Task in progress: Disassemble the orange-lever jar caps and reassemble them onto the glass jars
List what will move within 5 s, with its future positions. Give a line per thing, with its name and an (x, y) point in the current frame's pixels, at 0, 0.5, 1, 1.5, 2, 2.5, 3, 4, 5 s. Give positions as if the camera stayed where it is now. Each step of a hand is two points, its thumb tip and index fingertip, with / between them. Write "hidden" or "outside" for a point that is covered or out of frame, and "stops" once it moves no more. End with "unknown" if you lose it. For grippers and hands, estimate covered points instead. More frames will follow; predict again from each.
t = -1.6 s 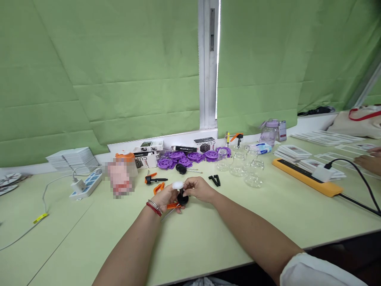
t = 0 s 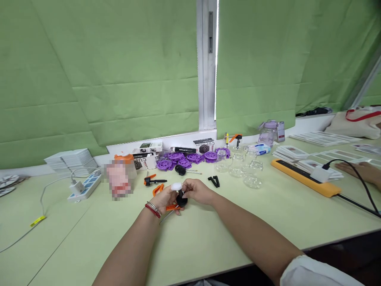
black jar cap with orange lever: (181, 199) (181, 199) (181, 198) (181, 199) (181, 198) (179, 198) (176, 182) (157, 175) (159, 175)
left hand: (181, 186)/(188, 191) (182, 185)/(188, 191) (182, 185)/(188, 192) (181, 184)/(187, 190) (180, 181)/(189, 190) (179, 180)/(189, 190) (167, 175)/(181, 174) (145, 180)/(138, 180) (151, 180)/(144, 178)
right hand: (182, 198)/(184, 191) (182, 197)/(185, 191) (182, 197)/(184, 191) (182, 197)/(184, 191) (181, 197)/(182, 190) (180, 196)/(182, 190) (187, 174)/(185, 183) (170, 181)/(172, 181) (193, 177)/(193, 177)

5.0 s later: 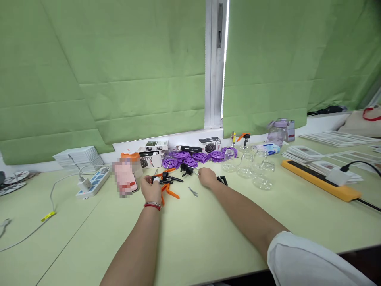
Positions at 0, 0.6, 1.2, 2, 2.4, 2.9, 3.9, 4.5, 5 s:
black jar cap with metal rod: (188, 170) (168, 181) (167, 180) (177, 184) (183, 185) (185, 191) (177, 186) stops
orange lever: (172, 192) (172, 192) (180, 182) (198, 173) (193, 178) (191, 187) (182, 180) stops
small metal pin: hidden hidden hidden hidden hidden hidden (192, 191) (187, 200) (189, 192)
left hand: (157, 179)/(151, 177) (164, 174)/(164, 177) (163, 174)/(162, 175) (178, 177)/(177, 174) (186, 186)/(185, 174) (185, 179)/(189, 175) (175, 176)/(175, 175) stops
right hand: (200, 176)/(199, 176) (176, 182)/(176, 180) (184, 185)/(183, 185) (202, 178)/(202, 180) (200, 183)/(197, 184) (197, 190)/(197, 191) (196, 198)/(195, 198) (195, 208)/(194, 211) (189, 220)/(189, 222)

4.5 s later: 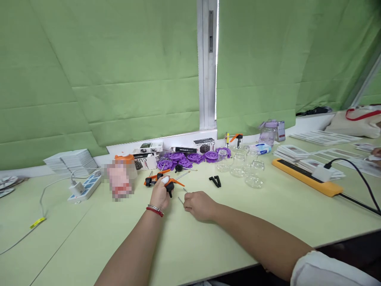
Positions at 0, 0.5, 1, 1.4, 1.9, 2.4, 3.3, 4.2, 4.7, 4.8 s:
black jar cap with metal rod: (170, 188) (170, 187) (179, 192) (184, 197) (184, 197) (186, 193) (170, 183) (174, 184) stops
orange lever: (176, 181) (177, 182) (183, 187) (191, 193) (185, 191) (180, 186) (173, 177) (178, 176) stops
black plastic spout tube: (214, 181) (214, 181) (214, 181) (214, 181) (214, 181) (214, 181) (211, 179) (189, 188) stops
small metal pin: (181, 200) (182, 192) (184, 183) (187, 185) hidden hidden hidden hidden hidden hidden
left hand: (169, 177)/(169, 176) (170, 177)/(170, 176) (179, 179)/(182, 178) (185, 181)/(188, 184) (184, 180)/(188, 184) (187, 185)/(189, 183) (179, 180)/(175, 180) (185, 185)/(179, 180) (187, 191)/(180, 181) (187, 191)/(180, 181)
right hand: (188, 208)/(188, 212) (183, 220)/(183, 222) (188, 184)/(184, 184) (188, 181)/(187, 179) (185, 188)/(182, 189) (188, 194)/(179, 190) (212, 181)/(214, 180) (192, 189)/(192, 190) stops

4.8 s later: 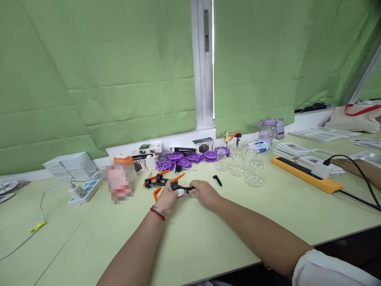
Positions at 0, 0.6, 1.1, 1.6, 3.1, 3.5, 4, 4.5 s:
black jar cap with metal rod: (174, 186) (174, 187) (175, 184) (177, 178) (178, 179) (184, 188) (177, 182) (178, 197)
orange lever: (177, 177) (178, 178) (178, 177) (174, 174) hidden hidden hidden (170, 206)
black plastic spout tube: (188, 188) (188, 189) (185, 189) (188, 190) (187, 189) (191, 197) (183, 191) (175, 189)
left hand: (186, 191)/(179, 182) (186, 191)/(181, 181) (179, 185)/(176, 177) (190, 192)/(179, 171) (194, 197)/(181, 170) (199, 203)/(184, 170) (190, 194)/(179, 170) (178, 181)/(183, 182)
right hand: (192, 191)/(190, 191) (192, 191)/(186, 190) (190, 193)/(179, 189) (187, 189)/(182, 186) (187, 190)/(183, 187) (186, 192)/(185, 188) (186, 184)/(186, 184) (192, 194)/(189, 194)

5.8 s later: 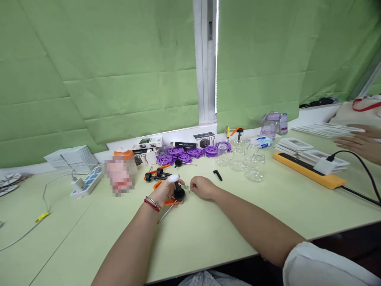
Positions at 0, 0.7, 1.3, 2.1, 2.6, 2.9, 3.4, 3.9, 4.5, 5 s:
left hand: (179, 175)/(186, 183) (185, 180)/(192, 189) (186, 182)/(191, 189) (185, 182)/(191, 188) (185, 182)/(190, 190) (185, 181)/(190, 190) stops
right hand: (193, 189)/(192, 190) (185, 190)/(184, 186) (185, 194)/(185, 190) stops

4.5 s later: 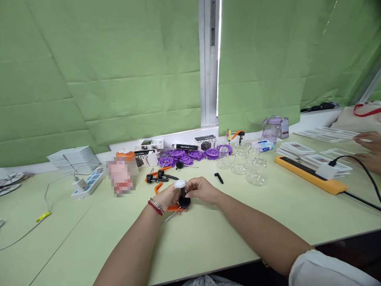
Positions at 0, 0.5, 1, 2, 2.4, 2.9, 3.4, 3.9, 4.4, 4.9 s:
black jar cap with metal rod: (184, 202) (184, 202) (184, 202) (184, 201) (184, 202) (184, 201) (184, 202) (180, 187) (180, 171) (174, 167)
orange lever: (174, 208) (174, 208) (174, 208) (173, 209) (173, 209) (173, 208) (174, 209) (173, 199) (179, 168) (172, 164)
black plastic spout tube: (182, 191) (182, 191) (182, 191) (182, 191) (182, 191) (182, 191) (182, 192) (172, 180) (187, 184) (183, 172)
left hand: (185, 182)/(192, 192) (186, 181)/(194, 192) (185, 181)/(192, 192) (184, 180)/(192, 191) (184, 180)/(192, 191) (185, 181)/(193, 190) (184, 180)/(192, 191) (171, 171)/(184, 177) (198, 198)/(188, 171) unknown
right hand: (186, 199)/(186, 192) (186, 198)/(186, 192) (185, 198)/(185, 191) (185, 197)/(188, 191) (184, 197)/(187, 191) (184, 197)/(187, 191) (184, 197)/(186, 192) (185, 187)/(187, 189) (186, 189)/(189, 195) (182, 174)/(183, 176)

